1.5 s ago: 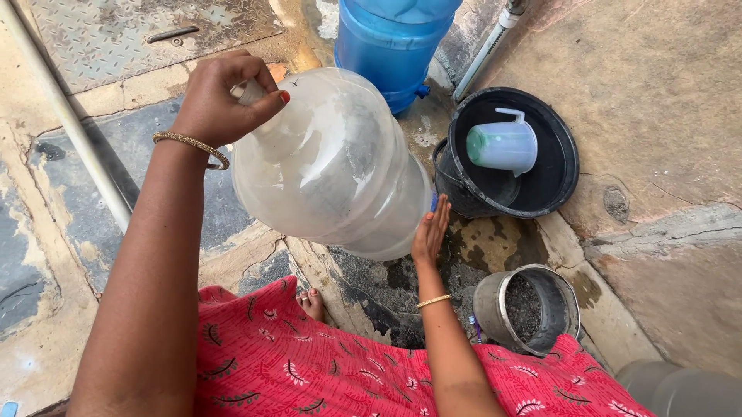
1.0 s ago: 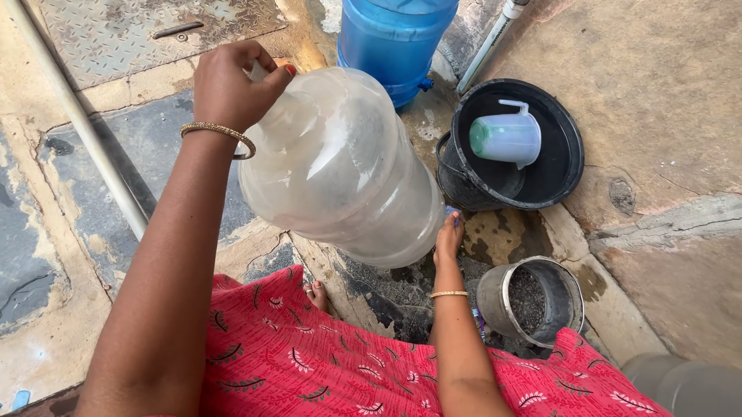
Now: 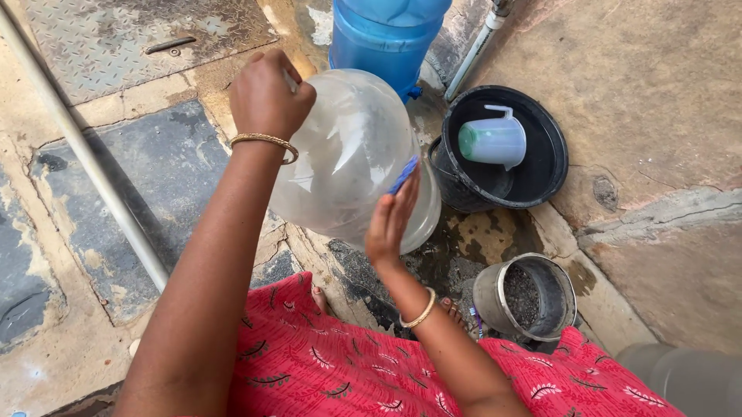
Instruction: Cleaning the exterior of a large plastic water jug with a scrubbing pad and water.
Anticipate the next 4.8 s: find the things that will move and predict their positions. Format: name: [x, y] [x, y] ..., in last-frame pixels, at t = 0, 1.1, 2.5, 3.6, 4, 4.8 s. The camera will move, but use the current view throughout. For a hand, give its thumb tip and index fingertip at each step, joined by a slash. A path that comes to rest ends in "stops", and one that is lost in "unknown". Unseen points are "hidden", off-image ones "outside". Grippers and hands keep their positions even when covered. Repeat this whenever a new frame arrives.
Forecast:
blue scrubbing pad: [403, 176] [433, 213] [460, 224] [445, 194] [347, 231] [401, 176]
left hand: [297, 87]/[293, 83] [298, 87]/[291, 82] [310, 107]/[270, 77] [311, 96]/[293, 84] [309, 95]/[295, 85] [303, 98]/[292, 88]
right hand: [389, 200]/[412, 169] [423, 220]/[443, 206] [452, 221]/[451, 222] [436, 207]/[452, 190] [331, 262]/[360, 224] [379, 209]/[407, 166]

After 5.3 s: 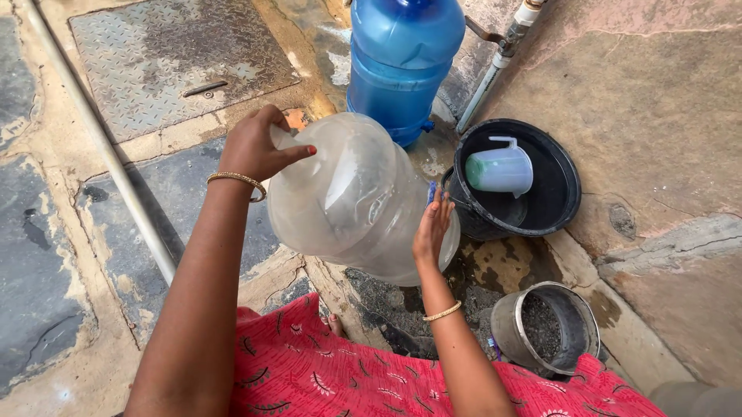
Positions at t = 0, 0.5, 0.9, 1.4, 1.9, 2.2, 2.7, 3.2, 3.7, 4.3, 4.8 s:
large clear plastic water jug: [359, 197] [369, 192] [365, 194] [363, 197] [360, 197] [354, 193] [356, 192] [351, 195] [349, 200] [342, 207] [335, 207]
blue scrubbing pad: [431, 193] [431, 223] [399, 204] [452, 252] [432, 284] [463, 231] [424, 247] [389, 246] [370, 246] [357, 163] [348, 210]
left hand: [313, 156]/[284, 131] [296, 144]/[271, 134] [293, 146]/[268, 137] [290, 147]/[273, 139] [284, 143]/[264, 138] [294, 145]/[261, 123] [297, 138]/[281, 128] [300, 137]/[286, 128] [302, 136]/[291, 129] [313, 142]/[294, 128] [311, 142]/[294, 133]
right hand: [430, 208]/[438, 189] [410, 240]/[441, 215] [391, 233]/[410, 193] [439, 259]/[459, 239] [461, 265]/[435, 267] [477, 232]/[467, 227] [402, 258]/[434, 234] [374, 261]/[405, 225] [349, 273]/[387, 230] [351, 184]/[357, 143] [349, 233]/[338, 204]

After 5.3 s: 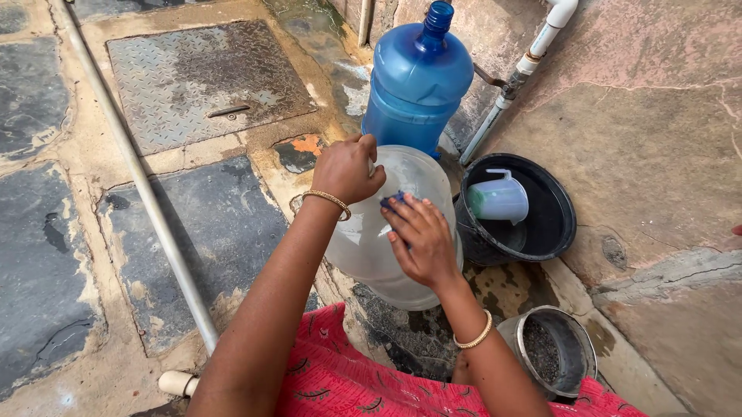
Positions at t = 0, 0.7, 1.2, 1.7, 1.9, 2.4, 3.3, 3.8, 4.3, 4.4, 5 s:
large clear plastic water jug: [392, 225] [401, 212] [393, 205] [395, 212] [389, 212] [385, 208] [367, 202] [362, 213] [372, 238] [373, 237] [339, 241]
blue scrubbing pad: [393, 203] [402, 212] [404, 204] [412, 207] [395, 205] [419, 204] [442, 225] [449, 289] [481, 274] [481, 272] [433, 267]
left hand: [377, 167]/[366, 159] [403, 191]/[374, 155] [395, 184]/[370, 150] [401, 185]/[374, 151] [400, 177]/[375, 147] [359, 147]/[348, 141] [330, 150]/[321, 144] [299, 155]/[286, 152] [284, 187]/[245, 189] [287, 184]/[242, 187] [399, 294]/[427, 222]
right hand: [392, 232]/[384, 209] [518, 185]/[513, 182] [523, 209]/[520, 208] [465, 126]/[464, 144] [402, 192]/[418, 159] [404, 220]/[421, 190] [437, 238]/[453, 220] [469, 264]/[451, 263] [464, 259]/[465, 260] [461, 256]/[464, 257] [414, 272]/[442, 255]

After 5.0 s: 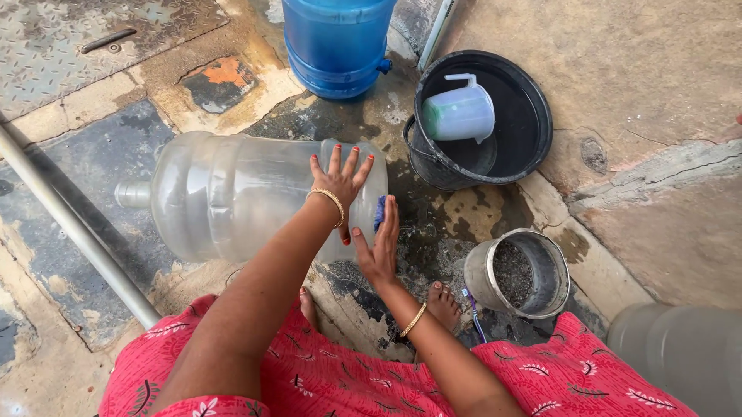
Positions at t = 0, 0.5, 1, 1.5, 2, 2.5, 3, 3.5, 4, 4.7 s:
large clear plastic water jug: [264, 197] [268, 189] [269, 189] [267, 181] [263, 179] [263, 181] [261, 180] [258, 186] [261, 189] [263, 183]
blue scrubbing pad: [380, 212] [363, 196] [387, 158] [380, 185] [371, 222] [375, 200] [377, 210] [373, 230] [374, 257] [366, 257]
left hand: [346, 247]/[371, 157] [345, 243]/[361, 151] [337, 238]/[360, 150] [339, 238]/[361, 146] [335, 235]/[359, 145] [335, 234]/[359, 145] [332, 235]/[357, 145] [331, 236]/[355, 148] [333, 233]/[358, 145] [346, 226]/[364, 147]
right hand: [358, 223]/[391, 196] [364, 213]/[368, 186] [380, 166]/[366, 165] [375, 207]/[364, 208] [361, 233]/[384, 210] [368, 215]/[391, 196] [378, 223]/[378, 216] [375, 236]/[373, 237] [379, 254]/[378, 250] [453, 115]/[457, 130]

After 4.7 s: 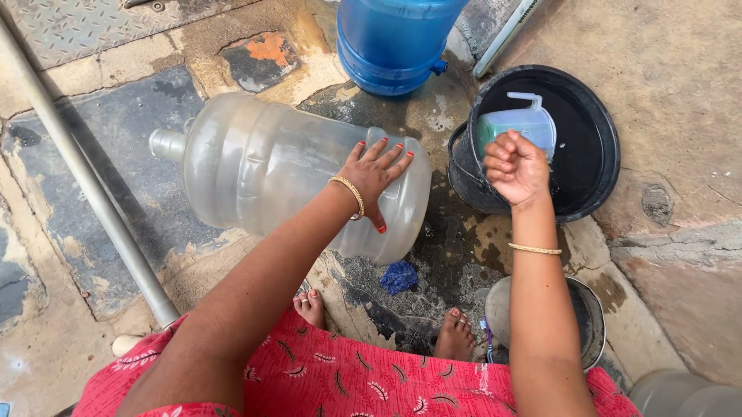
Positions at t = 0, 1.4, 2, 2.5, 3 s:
large clear plastic water jug: [301, 176] [304, 176] [307, 184] [301, 138] [325, 43]
left hand: [378, 234]/[411, 155] [312, 130]/[289, 104] [188, 151]/[130, 168] [133, 36]/[112, 60] outside
right hand: [511, 135]/[513, 152] [381, 172]/[410, 139] [392, 179]/[414, 170] [420, 188]/[431, 181] [458, 164]/[448, 158]

